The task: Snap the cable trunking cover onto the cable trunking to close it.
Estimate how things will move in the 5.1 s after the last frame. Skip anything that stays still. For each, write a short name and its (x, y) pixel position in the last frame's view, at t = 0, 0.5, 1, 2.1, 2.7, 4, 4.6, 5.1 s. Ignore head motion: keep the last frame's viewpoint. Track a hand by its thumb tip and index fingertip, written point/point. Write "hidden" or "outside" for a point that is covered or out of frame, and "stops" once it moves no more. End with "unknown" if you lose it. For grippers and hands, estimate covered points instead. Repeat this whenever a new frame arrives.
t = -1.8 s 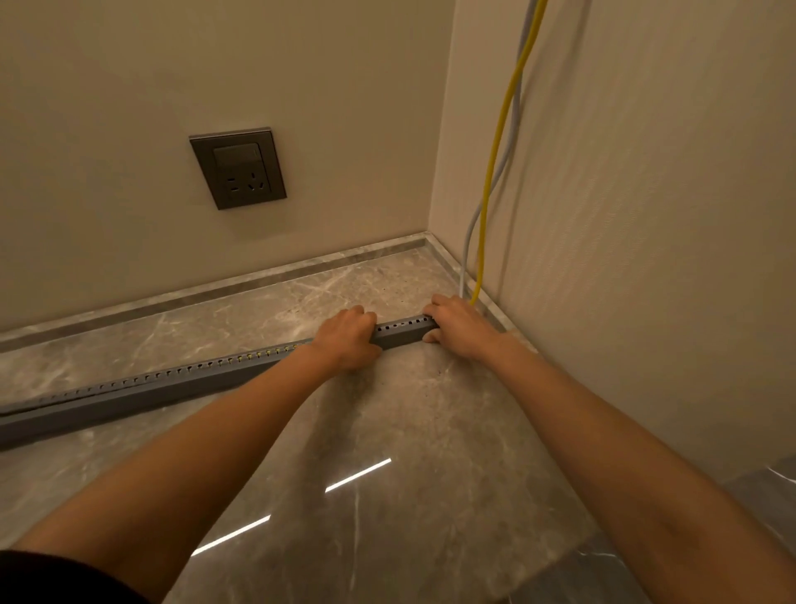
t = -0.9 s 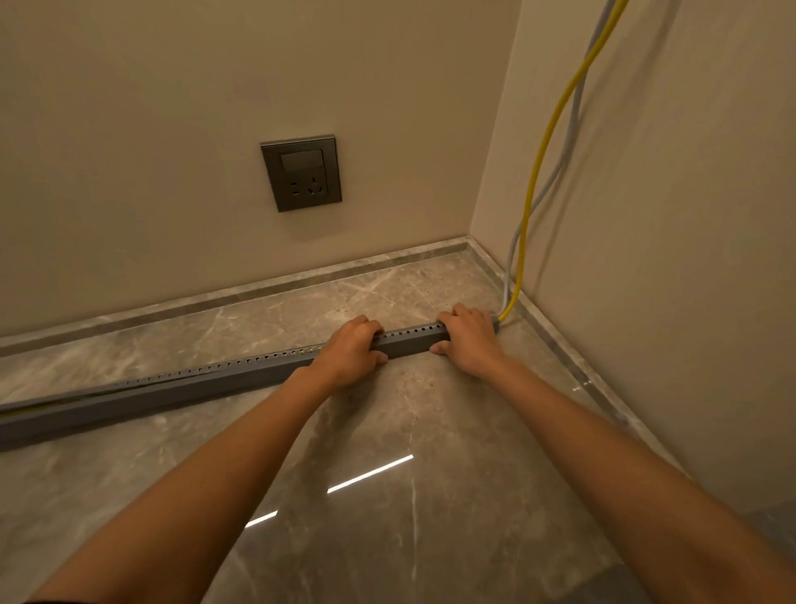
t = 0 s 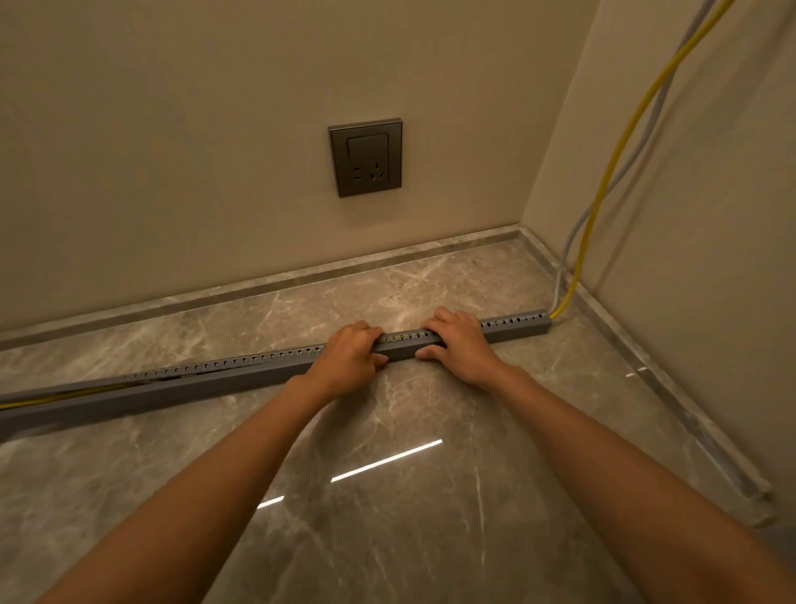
gray slotted cable trunking: (280, 355) (277, 356) (250, 360) (240, 365) (241, 369) (240, 366) (212, 368) (196, 372)
gray trunking cover strip: (280, 369) (277, 370) (248, 375) (235, 380) (233, 383) (246, 376) (215, 380) (196, 386)
left hand: (385, 350)/(382, 332) (385, 350)/(382, 337) (338, 364)/(324, 345) (325, 366)/(317, 348) (320, 365)/(316, 358) (240, 374)/(234, 362) (209, 391)/(203, 366) (188, 394)/(181, 373)
right hand: (412, 347)/(417, 329) (411, 347)/(418, 331) (419, 347)/(431, 329) (351, 364)/(364, 341) (349, 362)/(364, 348) (258, 374)/(271, 353) (230, 384)/(242, 355) (208, 388)/(216, 359)

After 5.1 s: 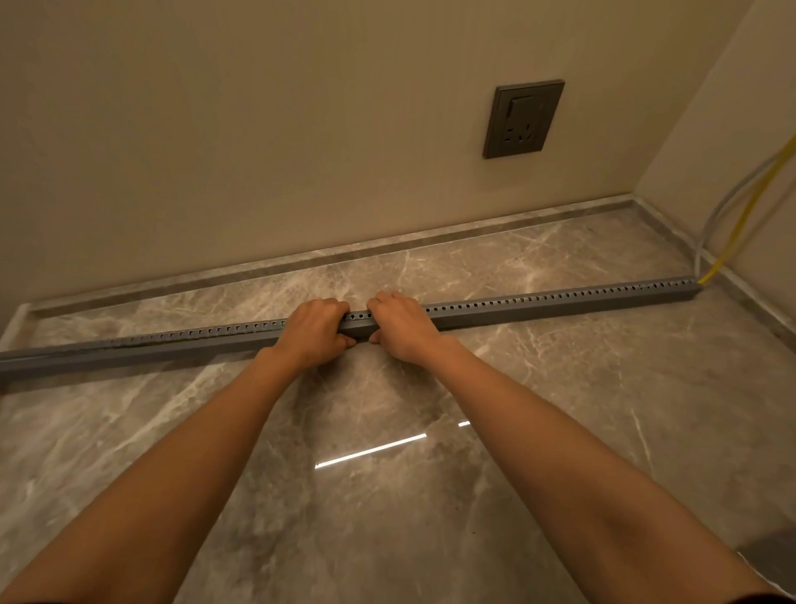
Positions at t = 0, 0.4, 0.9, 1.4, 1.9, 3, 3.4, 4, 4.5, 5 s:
gray slotted cable trunking: (358, 316) (341, 318) (347, 320) (348, 322) (348, 320) (351, 320) (360, 320) (345, 319) (301, 326) (294, 327)
gray trunking cover strip: (358, 329) (341, 330) (347, 333) (348, 334) (348, 334) (354, 332) (362, 332) (350, 332) (301, 340) (295, 341)
left hand: (353, 335)/(343, 317) (336, 336)/(326, 317) (340, 333)/(331, 321) (339, 339)/(333, 321) (336, 340)/(332, 318) (269, 348)/(265, 328) (266, 347)/(262, 336) (259, 335)/(251, 327) (173, 350)/(174, 339) (179, 347)/(180, 336)
right hand: (371, 330)/(373, 307) (356, 333)/(361, 310) (358, 335)/(362, 318) (358, 336)/(364, 314) (358, 337)/(365, 314) (275, 345)/(284, 319) (273, 344)/(284, 324) (266, 340)/(280, 328) (194, 350)/(216, 336) (191, 353)/(211, 343)

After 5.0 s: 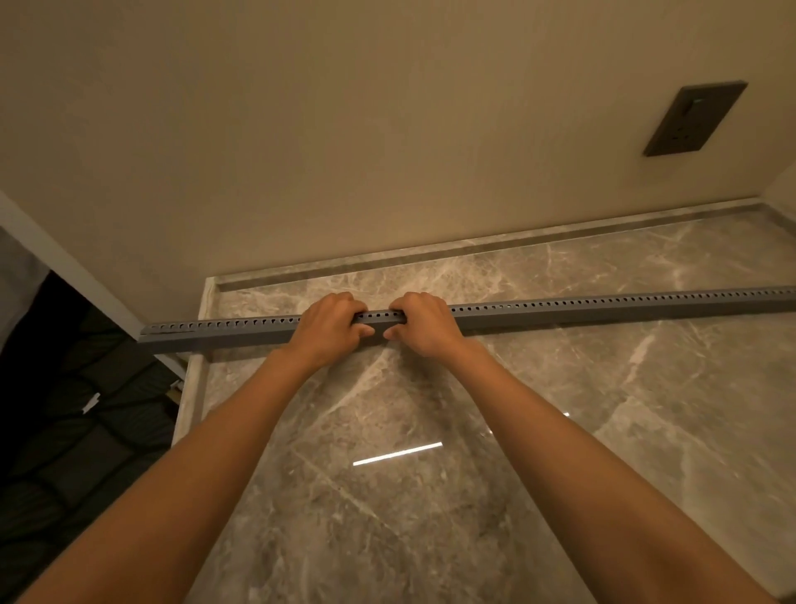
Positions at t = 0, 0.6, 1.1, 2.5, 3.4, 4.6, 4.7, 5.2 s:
gray slotted cable trunking: (479, 308) (448, 311) (442, 313) (391, 319) (393, 319) (533, 316) (551, 314) (560, 297)
gray trunking cover strip: (479, 321) (449, 325) (443, 327) (392, 332) (394, 332) (533, 305) (551, 304) (560, 286)
left hand: (372, 322)/(364, 312) (307, 332)/(296, 328) (274, 341)/(273, 325) (168, 350)/(173, 326) (174, 344)/(180, 328) (529, 310)/(520, 301) (552, 308)/(540, 299) (547, 287)/(537, 276)
right hand: (383, 328)/(393, 320) (312, 337)/(323, 324) (311, 340)/(321, 323) (205, 345)/(224, 331) (199, 345)/(208, 328) (613, 309)/(598, 291) (643, 307)/(627, 290) (662, 287)/(644, 269)

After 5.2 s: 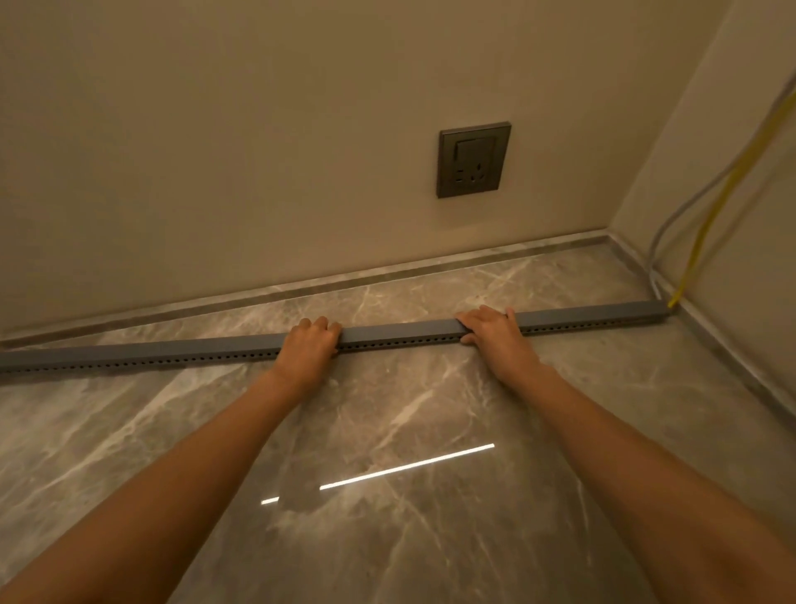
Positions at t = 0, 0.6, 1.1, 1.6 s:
gray slotted cable trunking: (354, 346) (346, 310) (349, 298) (362, 292)
gray trunking cover strip: (354, 335) (346, 300) (349, 288) (361, 283)
left hand: (333, 338)/(334, 324) (319, 313)/(324, 301) (320, 336)/(326, 318) (336, 302)/(338, 298)
right hand: (465, 333)/(456, 312) (453, 288)/(448, 278) (457, 268)/(459, 267) (466, 273)/(459, 266)

